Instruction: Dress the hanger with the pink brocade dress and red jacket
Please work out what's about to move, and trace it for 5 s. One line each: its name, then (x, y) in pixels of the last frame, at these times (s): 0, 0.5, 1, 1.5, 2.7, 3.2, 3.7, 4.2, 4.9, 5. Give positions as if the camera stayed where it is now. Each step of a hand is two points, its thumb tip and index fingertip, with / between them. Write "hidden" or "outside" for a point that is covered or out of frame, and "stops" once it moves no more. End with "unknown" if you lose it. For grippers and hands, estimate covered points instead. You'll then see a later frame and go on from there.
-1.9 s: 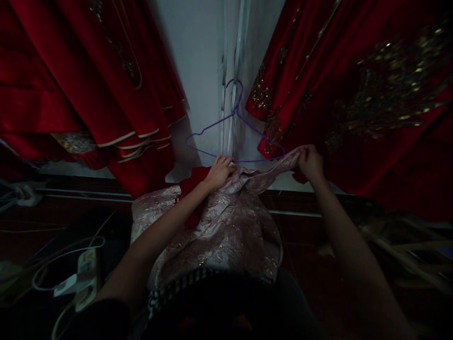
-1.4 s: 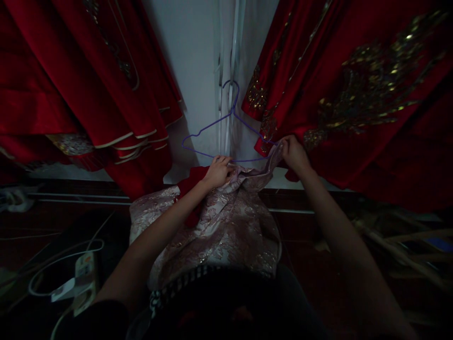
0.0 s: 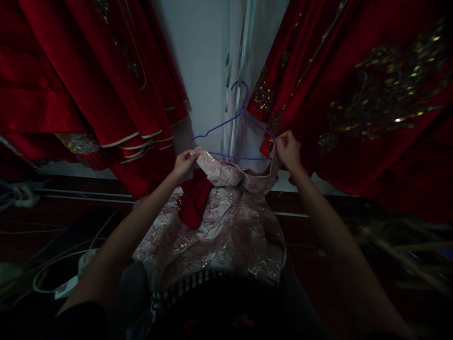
red jacket: (194, 197) (194, 197) (194, 197) (194, 197) (194, 197) (194, 197) (191, 181) (189, 166) (212, 161) (212, 160)
left hand: (199, 153)/(197, 156) (189, 153)/(188, 156) (188, 154)/(188, 157) (187, 155)/(187, 157) (191, 146)/(191, 147) (200, 146)/(197, 144) unknown
right hand: (279, 137)/(278, 139) (281, 135)/(278, 137) (282, 135)/(278, 136) (282, 135)/(278, 136) (282, 135)/(279, 138) (280, 138)/(276, 140) (279, 135)/(276, 141) (272, 136)/(276, 141) (268, 139)/(273, 149) (265, 134)/(268, 148)

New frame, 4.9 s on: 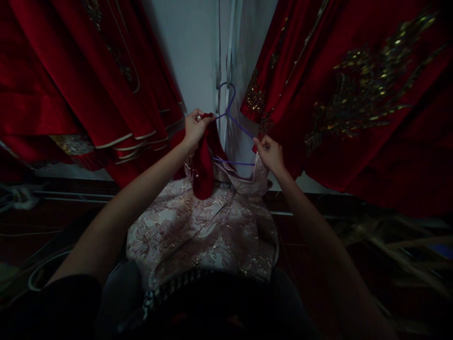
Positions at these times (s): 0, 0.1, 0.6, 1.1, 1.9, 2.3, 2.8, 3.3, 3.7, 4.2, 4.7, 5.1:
pink brocade dress: (216, 222) (215, 223) (215, 221) (213, 222) (216, 223) (215, 222) (212, 226) (206, 229) stops
red jacket: (202, 161) (202, 160) (193, 161) (193, 160) (211, 153) (219, 148) (221, 150) (225, 149) (225, 155) (225, 154) (223, 161) (222, 157)
left hand: (213, 116)/(206, 120) (211, 121)/(203, 125) (198, 139)/(189, 137) (200, 140)/(194, 138) (198, 139)/(193, 139) (198, 136)/(191, 137) (206, 145)/(203, 144) (209, 147)/(207, 148) (213, 153)/(209, 151) (209, 146)/(207, 151) (218, 159)/(221, 163) (223, 167)/(222, 167)
right hand: (256, 139)/(261, 149) (253, 134)/(257, 148) (226, 139)/(225, 149) (221, 151)/(227, 163) (223, 151)/(228, 151) (257, 124)/(256, 115) (274, 149)/(279, 141) (233, 145)/(229, 150) (236, 154)/(234, 157) (240, 149)/(238, 153) (228, 156)/(230, 159) (227, 166)/(229, 160)

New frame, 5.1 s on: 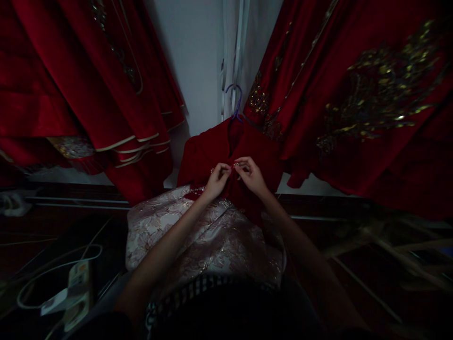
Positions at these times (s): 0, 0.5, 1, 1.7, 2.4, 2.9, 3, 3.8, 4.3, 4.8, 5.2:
left hand: (231, 169)/(229, 169) (233, 171)/(231, 169) (232, 173)/(233, 171) (238, 168)/(238, 171) (236, 168)/(235, 171) (237, 169)/(234, 171) (236, 169)/(233, 172) (235, 162)/(235, 160) (233, 162)/(235, 162) (237, 166)/(240, 164) (234, 170)/(239, 168)
right hand: (236, 168)/(237, 162) (239, 168)/(238, 163) (235, 166)/(235, 163) (241, 166)/(241, 160) (241, 165)/(243, 160) (240, 166)/(241, 160) (239, 166)/(240, 160) (237, 160)/(238, 157) (237, 162)/(239, 156) (239, 164)/(245, 156) (243, 188)/(246, 170)

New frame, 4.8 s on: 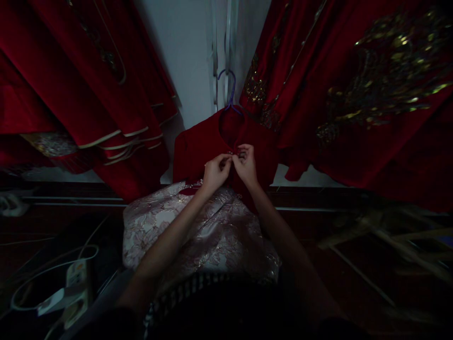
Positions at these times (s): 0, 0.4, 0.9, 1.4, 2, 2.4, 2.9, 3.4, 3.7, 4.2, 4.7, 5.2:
left hand: (231, 161)/(235, 159) (228, 166)/(234, 163) (230, 165)/(235, 163) (220, 172)/(218, 174) (210, 170)/(207, 169) (206, 169)/(208, 166) (208, 170)/(208, 167) (210, 173)/(209, 170) (207, 173)/(207, 171) (212, 187)/(205, 184) (207, 191)/(203, 187) (205, 188)/(202, 181)
right hand: (234, 159)/(240, 150) (239, 184)/(241, 164) (263, 177)/(262, 172) (248, 187)/(254, 180) (233, 186)/(232, 177) (213, 172)/(213, 165) (213, 171)/(212, 167) (214, 169)/(212, 167) (217, 173)/(214, 170) (232, 187)/(231, 182) (234, 188)/(235, 182) (238, 186)/(242, 179)

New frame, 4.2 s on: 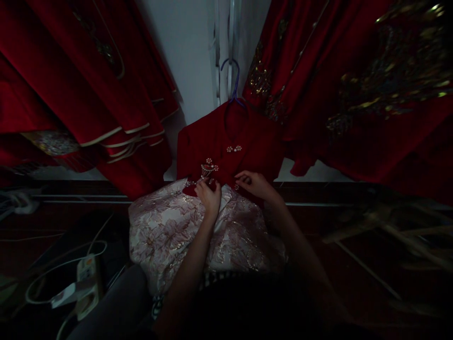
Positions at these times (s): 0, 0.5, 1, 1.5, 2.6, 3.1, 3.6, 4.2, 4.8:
left hand: (215, 182)/(209, 179) (210, 186)/(206, 183) (209, 183)/(205, 177) (218, 190)/(210, 187) (216, 190)/(214, 187) stops
right hand: (236, 183)/(235, 178) (238, 184)/(239, 177) (243, 181)/(246, 174) (220, 185)/(223, 181) (220, 188)/(218, 184) (220, 188)/(219, 183) (220, 187)/(219, 183) (222, 187)/(220, 183) (229, 188)/(228, 185)

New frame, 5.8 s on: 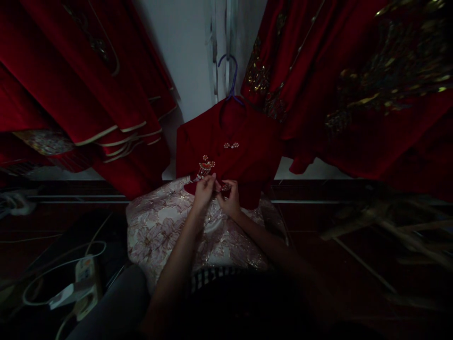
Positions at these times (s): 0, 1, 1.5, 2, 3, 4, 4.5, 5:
pink brocade dress: (208, 229) (208, 229) (208, 229) (208, 229) (208, 229) (222, 218) (220, 221) (221, 223)
red jacket: (228, 152) (229, 151) (233, 151) (234, 149) (188, 159) (190, 200) stops
left hand: (213, 174)/(216, 182) (219, 159)/(222, 162) (235, 146)/(234, 142) (227, 143)/(229, 135) (167, 134)/(168, 137) (192, 133)/(192, 131) (188, 164)/(186, 163) (228, 161)/(229, 163)
right hand: (221, 192)/(224, 182) (225, 188)/(226, 185) (222, 191)/(227, 186) (233, 151)/(239, 142) (272, 137)/(274, 134) (283, 123)/(279, 122) (289, 158)/(288, 159) (298, 133)/(294, 132)

